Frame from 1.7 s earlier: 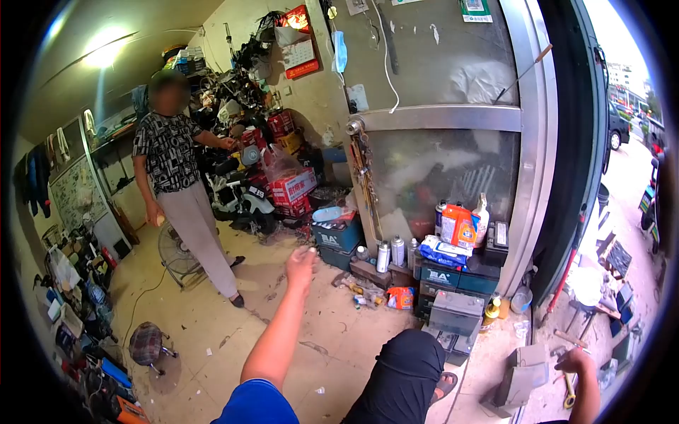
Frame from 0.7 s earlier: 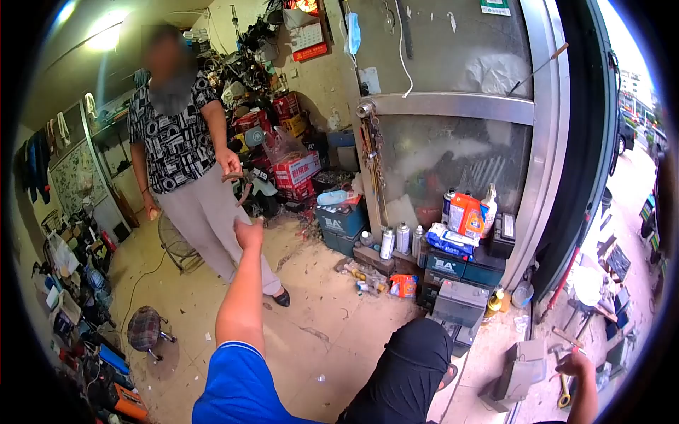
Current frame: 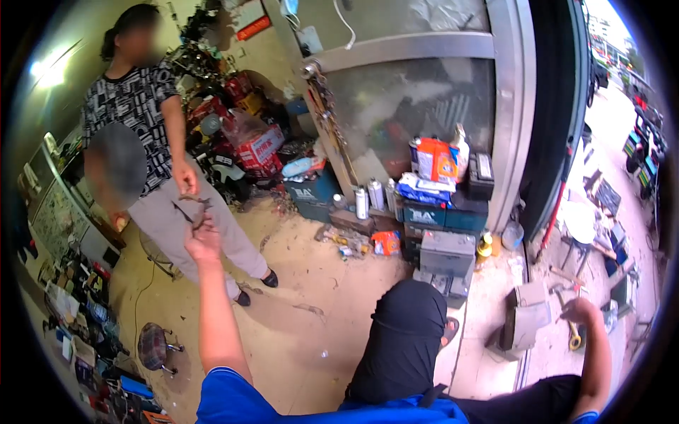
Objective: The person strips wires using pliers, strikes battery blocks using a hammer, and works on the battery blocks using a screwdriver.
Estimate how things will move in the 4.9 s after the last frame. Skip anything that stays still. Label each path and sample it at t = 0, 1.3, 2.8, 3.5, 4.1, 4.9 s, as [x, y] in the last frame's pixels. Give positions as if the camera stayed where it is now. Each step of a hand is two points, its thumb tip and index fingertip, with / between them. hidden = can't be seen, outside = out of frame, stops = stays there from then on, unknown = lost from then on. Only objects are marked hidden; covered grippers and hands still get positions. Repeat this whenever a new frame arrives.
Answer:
cutting pliers with worn brown-red handles: [193, 211] [616, 288] [543, 339] [542, 340] [540, 342] [525, 351]
left hand: [191, 221]/[200, 210] [544, 330]/[553, 326] [539, 336]/[537, 333] [539, 337]/[539, 332] [545, 332]/[541, 330] [519, 337]/[517, 339]
right hand: [561, 320]/[563, 312] [603, 309]/[596, 299] [533, 349]/[523, 339] [529, 350]/[520, 342] [524, 349]/[515, 353] [504, 357]/[501, 362]

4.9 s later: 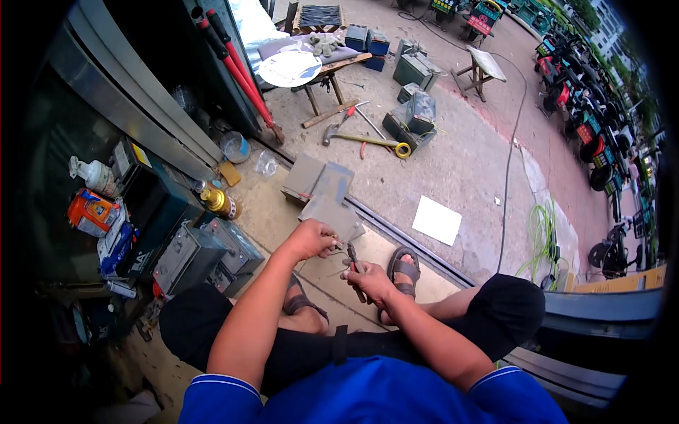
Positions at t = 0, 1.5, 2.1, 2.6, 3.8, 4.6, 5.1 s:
cutting pliers with worn brown-red handles: [354, 265] [363, 244] [346, 267] [334, 270] [332, 269] [382, 204] [382, 204]
short wire pieces: [333, 247] [323, 226] [325, 268] hidden hidden hidden hidden
left hand: [335, 242]/[336, 242] [323, 216]/[326, 220] [322, 261]/[326, 262] [308, 252]/[310, 252] [300, 249]/[300, 248] [327, 200]/[329, 192] [327, 199]/[328, 190]
right hand: [345, 274]/[349, 277] [355, 252]/[363, 258] [334, 284]/[341, 285] [328, 273]/[329, 280] [325, 272]/[339, 277] [375, 151]/[375, 135] [376, 146]/[373, 140]

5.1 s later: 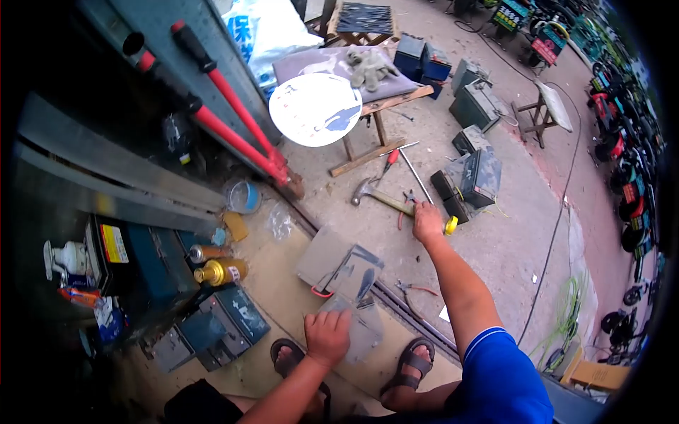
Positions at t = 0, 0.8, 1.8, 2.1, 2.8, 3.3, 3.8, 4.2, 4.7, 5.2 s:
claw hammer with yellow-green handle: [390, 200] [409, 293] [455, 303] [455, 303] [455, 303] [455, 303] hidden hidden hidden hidden
small red-handled pliers: [404, 213] [404, 213] [404, 213] [404, 213] [404, 213] [404, 213] [415, 205] [176, 305] hidden hidden
grey battery block: [355, 329] [355, 329] [349, 323] [334, 324] [293, 313] [269, 306] stops
short wire pieces: hidden [237, 306] [136, 357] [136, 361] [130, 389] [163, 388] [161, 374] hidden hidden hidden
left hand: [344, 321]/[348, 311] [237, 311]/[244, 300] [141, 364]/[149, 359] [140, 369]/[149, 363] [132, 397]/[137, 388] [172, 390]/[180, 386] [171, 376]/[181, 362] [136, 365]/[146, 364] unknown
right hand: [419, 218]/[417, 207] [386, 356]/[396, 333] [353, 340]/[387, 307] [325, 359]/[345, 319] [255, 315]/[262, 291] [414, 255]/[421, 249] [403, 219]/[408, 222] [255, 340]/[256, 325] [110, 410]/[109, 404] unknown

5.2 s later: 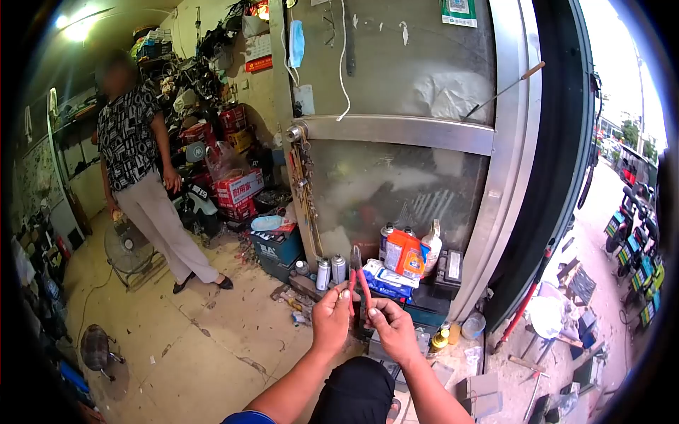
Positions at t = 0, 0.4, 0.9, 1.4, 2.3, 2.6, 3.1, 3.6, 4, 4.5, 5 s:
claw hammer with yellow-green handle: hidden hidden hidden outside [498, 412] [447, 403] [449, 401] [431, 404] [426, 409] outside outside
small red-handled pliers: [358, 281] [328, 326] [341, 323] stops
short wire pieces: hidden hidden hidden [509, 365] [504, 339] [491, 322] [477, 314] [485, 318] [485, 320] [487, 327] [489, 346]
left hand: [347, 294]/[354, 286] [321, 332]/[326, 337] [318, 342]/[320, 344] [514, 363]/[509, 370] [501, 351]/[503, 346] [493, 334]/[493, 331] [481, 319]/[484, 321] [491, 321]/[492, 326] [491, 324]/[492, 327] [493, 330]/[492, 335] [491, 353]/[492, 354]
right hand: [372, 310]/[366, 306] [413, 341]/[410, 335] [521, 422]/[518, 420] outside [497, 405]/[496, 409] [439, 404]/[442, 410] [445, 400]/[444, 404] [428, 404]/[429, 411] [425, 406]/[427, 413] outside outside

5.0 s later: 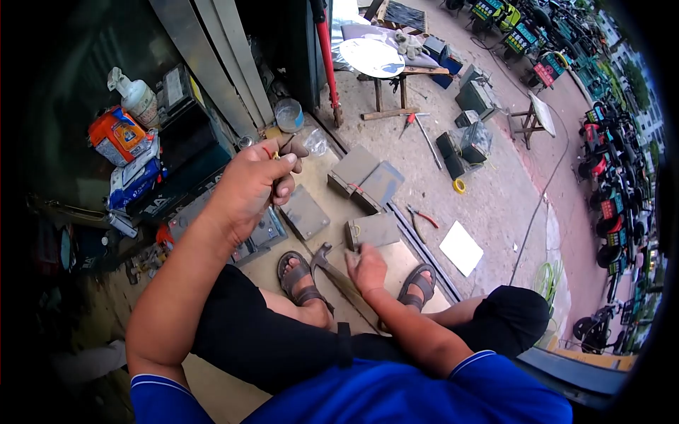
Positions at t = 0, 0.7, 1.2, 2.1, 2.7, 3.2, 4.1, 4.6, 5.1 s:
cutting pliers with worn brown-red handles: [419, 219] [419, 219] [419, 219] [419, 219] [415, 219] [382, 196] [304, 254] stops
grey battery block: [373, 231] [366, 243] [375, 248] [300, 205] stops
short wire pieces: [281, 148] [283, 146] [275, 142] [242, 150] [285, 151] [295, 185] [306, 221] [302, 214] [303, 216]
left hand: [294, 158]/[302, 155] [298, 156]/[305, 154] [290, 150]/[298, 148] [268, 148]/[248, 151] [316, 147]/[305, 157] [298, 189]/[287, 184] [308, 232]/[302, 227] [298, 222]/[292, 217] [299, 223]/[296, 216]
right hand: [341, 260]/[353, 250] [358, 234]/[384, 218] [370, 254]/[393, 247] [374, 191]/[386, 183] [417, 226]/[423, 221] [380, 196]/[370, 210] [305, 254]/[296, 263] stops

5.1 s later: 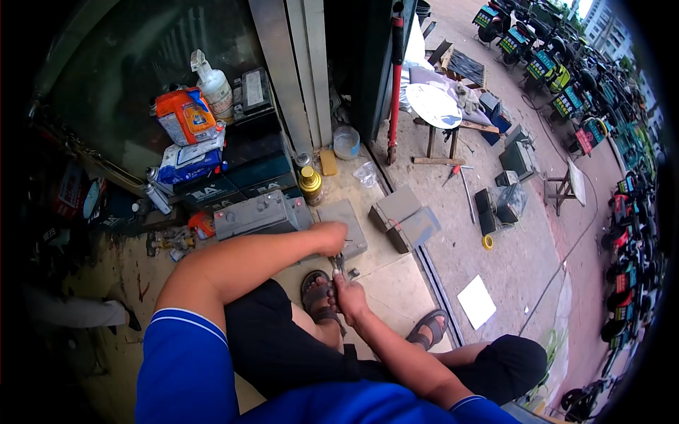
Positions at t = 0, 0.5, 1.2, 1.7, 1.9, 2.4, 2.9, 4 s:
cutting pliers with worn brown-red handles: [338, 271] [340, 270] [340, 270] [341, 268] [344, 270] [387, 257] [396, 246] [393, 239]
short wire pieces: [345, 241] [345, 242] [347, 241] [347, 241] [345, 240] [357, 209] hidden hidden
left hand: [340, 246]/[337, 239] [334, 246]/[338, 242] [332, 246]/[339, 242] [332, 245]/[337, 240] [332, 246]/[337, 240] [364, 212]/[367, 216] [389, 215]/[389, 214] [387, 216]/[388, 215]
right hand: [336, 272]/[329, 285] [339, 275]/[333, 287] [338, 273]/[335, 292] [339, 273]/[334, 288] [343, 273]/[349, 283] [387, 258]/[376, 259] [396, 247]/[385, 248] [395, 236]/[387, 246]

